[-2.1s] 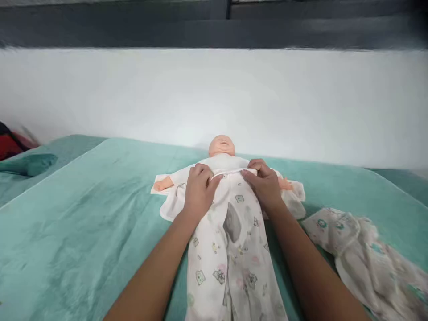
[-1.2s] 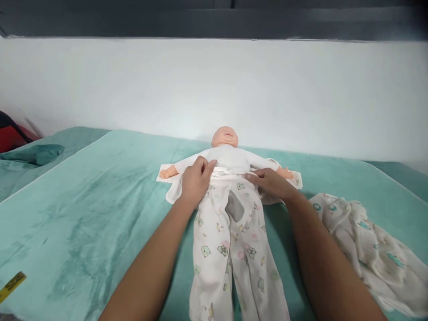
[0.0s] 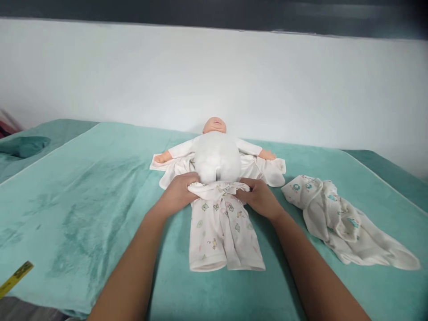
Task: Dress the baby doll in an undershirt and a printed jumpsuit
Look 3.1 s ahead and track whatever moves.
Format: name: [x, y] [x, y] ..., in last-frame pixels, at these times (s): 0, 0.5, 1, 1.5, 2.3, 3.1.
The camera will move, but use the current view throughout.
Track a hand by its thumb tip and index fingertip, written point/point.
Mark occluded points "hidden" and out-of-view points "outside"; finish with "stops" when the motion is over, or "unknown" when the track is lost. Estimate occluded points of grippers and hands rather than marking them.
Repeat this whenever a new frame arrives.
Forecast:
pastel-printed open-crotch baby pants: [223, 225] [224, 229] [224, 251] [227, 301] hidden hidden
left hand: [205, 193]/[198, 195] [209, 212]/[203, 197] [198, 266]/[207, 218] outside/[215, 283] unknown
right hand: [233, 193]/[242, 198] [237, 212]/[238, 211] [237, 277]/[238, 228] [235, 295]/[234, 277] unknown

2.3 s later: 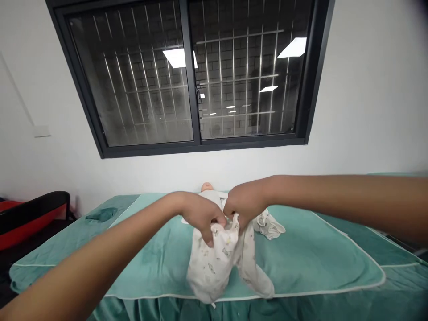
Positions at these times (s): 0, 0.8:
pastel-printed open-crotch baby pants: [221, 256] [204, 226]
left hand: [212, 248]/[213, 239] [209, 215]/[200, 201]
right hand: [241, 232]/[234, 226] [211, 205]/[206, 206]

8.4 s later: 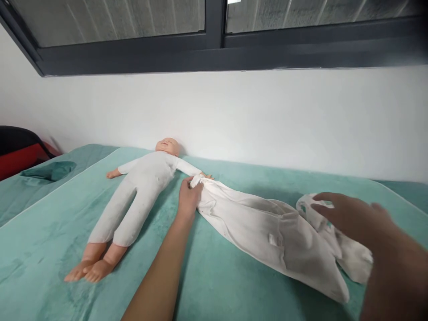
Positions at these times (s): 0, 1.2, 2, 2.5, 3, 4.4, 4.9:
white long-sleeved baby shirt: [267, 234] [250, 227] [247, 208] [248, 219] [263, 215] [280, 216] [258, 215]
crumpled teal-printed garment: [338, 243] [375, 242] [386, 247] stops
left hand: [202, 184]/[196, 179] [209, 189]/[213, 186] [188, 183]/[190, 176] [229, 197]/[232, 179] [225, 192]/[226, 199] [190, 156]/[196, 145] [249, 200]/[249, 195]

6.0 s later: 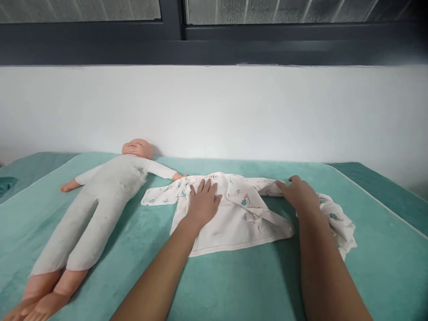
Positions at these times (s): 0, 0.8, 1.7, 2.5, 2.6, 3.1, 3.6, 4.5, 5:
white long-sleeved baby shirt: [227, 212] [227, 212] [227, 213] [225, 214] [222, 212] [219, 211] [217, 209] [218, 211] [221, 211]
left hand: [220, 195]/[217, 185] [220, 196]/[219, 188] [232, 206]/[235, 197] [241, 195]/[239, 182] [234, 189]/[232, 176] [246, 197]/[245, 184] [270, 244]/[273, 236] [276, 260]/[284, 249] [276, 246]/[288, 243]
right hand: [278, 182]/[287, 182] [288, 177]/[285, 168] [278, 175]/[280, 172] [284, 179]/[280, 165] [285, 181]/[282, 165] [257, 170]/[254, 171] [240, 202]/[237, 185] [243, 203]/[243, 193] [261, 177]/[258, 176]

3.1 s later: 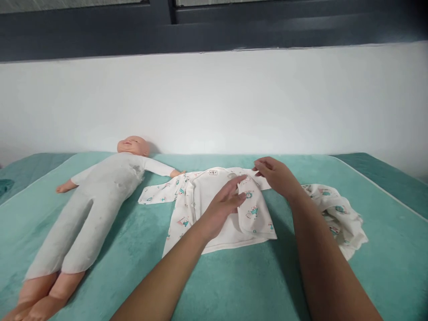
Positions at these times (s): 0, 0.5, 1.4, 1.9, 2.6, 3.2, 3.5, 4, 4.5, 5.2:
white long-sleeved baby shirt: [219, 208] [216, 206] [217, 208] [220, 208] [221, 207] [220, 207] [220, 203] [215, 216] [219, 215] [213, 215]
left hand: [246, 194]/[246, 179] [272, 243]/[276, 234] [279, 259]/[288, 246] [279, 245]/[291, 241] [277, 258]/[293, 249] [275, 251]/[280, 251] [243, 219]/[248, 219] [193, 219]/[191, 218] [193, 222]/[193, 224] [163, 210]/[169, 204]
right hand: [257, 164]/[254, 166] [240, 198]/[237, 180] [244, 199]/[243, 189] [262, 171]/[259, 170] [256, 176]/[259, 176] [239, 181]/[236, 180] [233, 177]/[228, 176] [205, 200]/[201, 196] [191, 189]/[195, 183] [188, 182]/[190, 177]

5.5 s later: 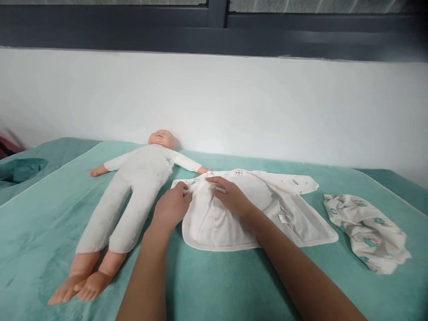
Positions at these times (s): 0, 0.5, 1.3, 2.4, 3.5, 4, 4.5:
baby doll: [140, 173] [140, 173] [140, 173] [140, 173] [143, 178] [137, 162] [236, 184]
white long-sleeved baby shirt: [247, 210] [247, 209] [248, 208] [241, 216] stops
left hand: [191, 193]/[191, 193] [192, 188]/[196, 184] [209, 187]/[214, 184] [230, 239]/[221, 251] [130, 246]/[118, 235] [122, 244]/[110, 234] [258, 305]/[238, 276]
right hand: [214, 191]/[206, 180] [225, 183]/[220, 179] [198, 220]/[191, 198] [280, 233]/[279, 212] [154, 149]/[161, 150] [144, 129]/[150, 132] [237, 132]/[227, 138]

